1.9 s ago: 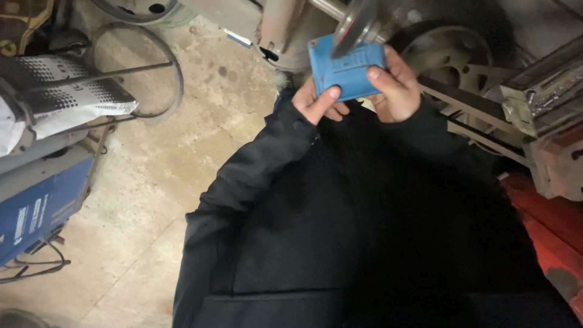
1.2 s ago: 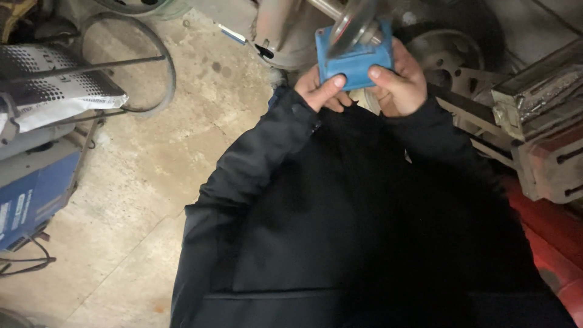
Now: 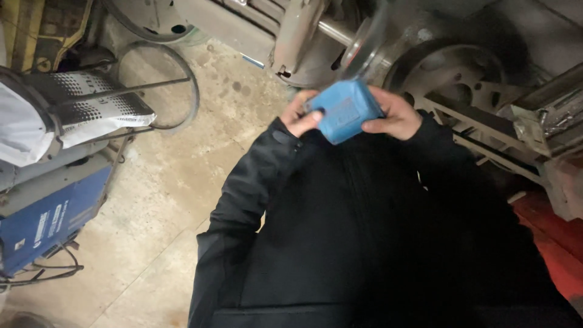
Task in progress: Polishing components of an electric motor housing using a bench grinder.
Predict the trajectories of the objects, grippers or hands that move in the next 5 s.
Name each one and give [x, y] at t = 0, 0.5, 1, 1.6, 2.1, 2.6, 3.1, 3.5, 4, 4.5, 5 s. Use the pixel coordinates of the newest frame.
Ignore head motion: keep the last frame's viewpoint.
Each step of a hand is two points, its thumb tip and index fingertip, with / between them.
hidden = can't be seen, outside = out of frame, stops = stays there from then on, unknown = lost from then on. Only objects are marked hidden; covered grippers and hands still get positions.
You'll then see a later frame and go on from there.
blue square terminal box cover with red inside: [344, 111] [334, 109] [333, 104] [352, 99] [330, 127] [334, 106] [341, 93] [327, 98] [315, 130] [251, 174] [161, 234]
left hand: [320, 114]/[320, 93] [325, 129]/[321, 109] [339, 131]/[327, 96] [346, 128]/[345, 89] [310, 107]/[321, 98] [302, 96]/[317, 82] [297, 82]/[338, 92] [288, 91]/[327, 98] [294, 142]/[300, 118] [250, 187]/[241, 168] [163, 250]/[157, 232]
right hand: [362, 127]/[349, 89] [359, 111]/[348, 90] [364, 99]/[347, 93] [381, 85]/[362, 88] [361, 116]/[341, 116] [371, 106]/[354, 106] [379, 81]/[359, 90] [360, 95]/[344, 93] [346, 141]/[336, 135] [270, 136]/[261, 126] [285, 30]/[273, 21]

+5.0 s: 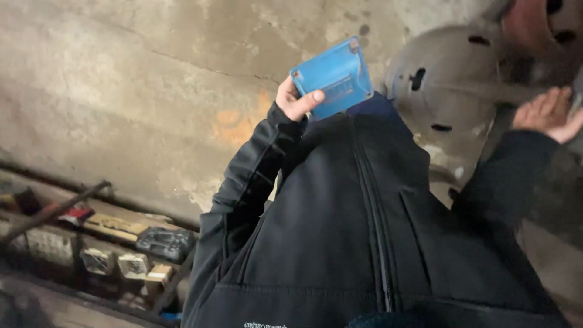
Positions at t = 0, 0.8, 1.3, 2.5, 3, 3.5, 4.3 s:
blue square terminal box cover with red inside: [332, 78] [258, 20] [221, 51] [356, 153] [440, 155] [498, 196] [535, 199]
left hand: [318, 95]/[317, 66] [251, 52]/[252, 49] [227, 75]/[204, 61] [338, 116]/[381, 138] [420, 138]/[437, 144] [473, 198]/[492, 184] [524, 204]/[542, 188]
right hand: outside/[574, 87] [401, 4]/outside [228, 23]/[215, 43] [335, 161]/[360, 170] [455, 187]/[449, 168] [522, 213]/[506, 192] [553, 211]/[545, 194]

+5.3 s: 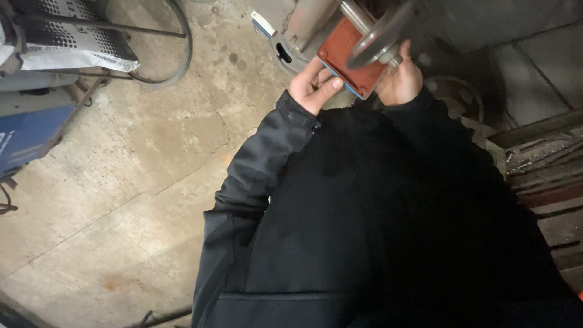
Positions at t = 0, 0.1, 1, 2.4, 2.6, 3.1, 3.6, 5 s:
blue square terminal box cover with red inside: [355, 55] [354, 55] [357, 52] [353, 53] [353, 51] [358, 69] [361, 87] [360, 73]
left hand: [340, 83]/[338, 46] [338, 82]/[337, 44] [339, 83]/[334, 47] [336, 85]/[329, 48] [337, 85]/[327, 46] [342, 98]/[332, 61] [344, 114]/[340, 81] [354, 117]/[333, 54]
right hand: [410, 44]/[372, 38] [408, 44]/[372, 38] [406, 40]/[371, 40] [409, 41]/[368, 41] [414, 37]/[371, 39] [401, 57]/[369, 51] [401, 77]/[372, 73] [391, 95]/[372, 57]

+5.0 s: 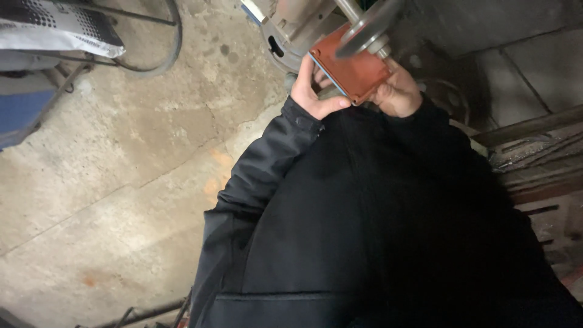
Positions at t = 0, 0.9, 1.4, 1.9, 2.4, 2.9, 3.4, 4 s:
blue square terminal box cover with red inside: [352, 64] [354, 58] [338, 41] [340, 43] [360, 63] [336, 41] [363, 74] [354, 108]
left hand: [344, 108]/[325, 43] [350, 103]/[327, 35] [338, 89]/[310, 21] [341, 90]/[307, 33] [356, 105]/[326, 54] [337, 85]/[303, 35] [345, 112]/[322, 65] [327, 92]/[341, 96]
right hand: [382, 88]/[364, 49] [388, 79]/[368, 41] [378, 64]/[357, 42] [381, 68]/[358, 42] [394, 85]/[375, 51] [375, 62]/[356, 38] [395, 87]/[374, 55] [375, 79]/[355, 79]

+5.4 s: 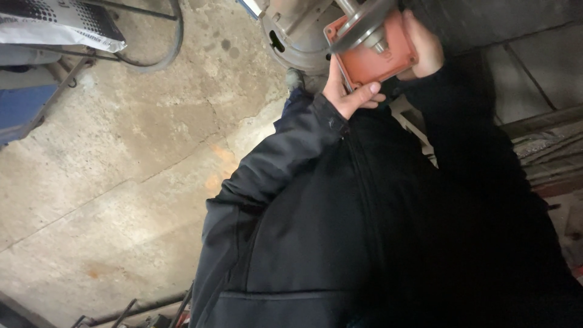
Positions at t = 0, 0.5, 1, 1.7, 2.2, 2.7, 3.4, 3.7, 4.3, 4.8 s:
blue square terminal box cover with red inside: [371, 48] [362, 40] [376, 48] [331, 94] [172, 131] [73, 163] outside outside outside outside
left hand: [374, 84]/[350, 43] [365, 75]/[336, 32] [378, 83]/[343, 43] [336, 131]/[325, 91] [193, 157]/[168, 133] [96, 174]/[81, 164] [7, 181]/[4, 186] outside/[1, 227] outside/[5, 288] [5, 327]/[24, 327]
right hand: [412, 13]/[382, 16] [405, 6]/[376, 7] [414, 13]/[388, 20] [360, 67]/[331, 78] outside outside outside outside outside outside

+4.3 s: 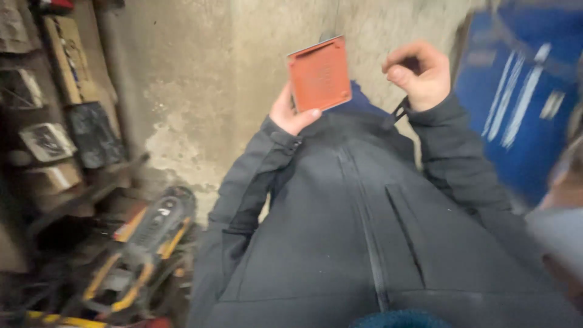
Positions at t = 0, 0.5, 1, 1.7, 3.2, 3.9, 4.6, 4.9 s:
blue square terminal box cover with red inside: [320, 75] outside outside hidden hidden hidden hidden hidden
left hand: [317, 110]/[303, 73] outside outside unknown
right hand: [392, 71]/[393, 51] outside outside unknown

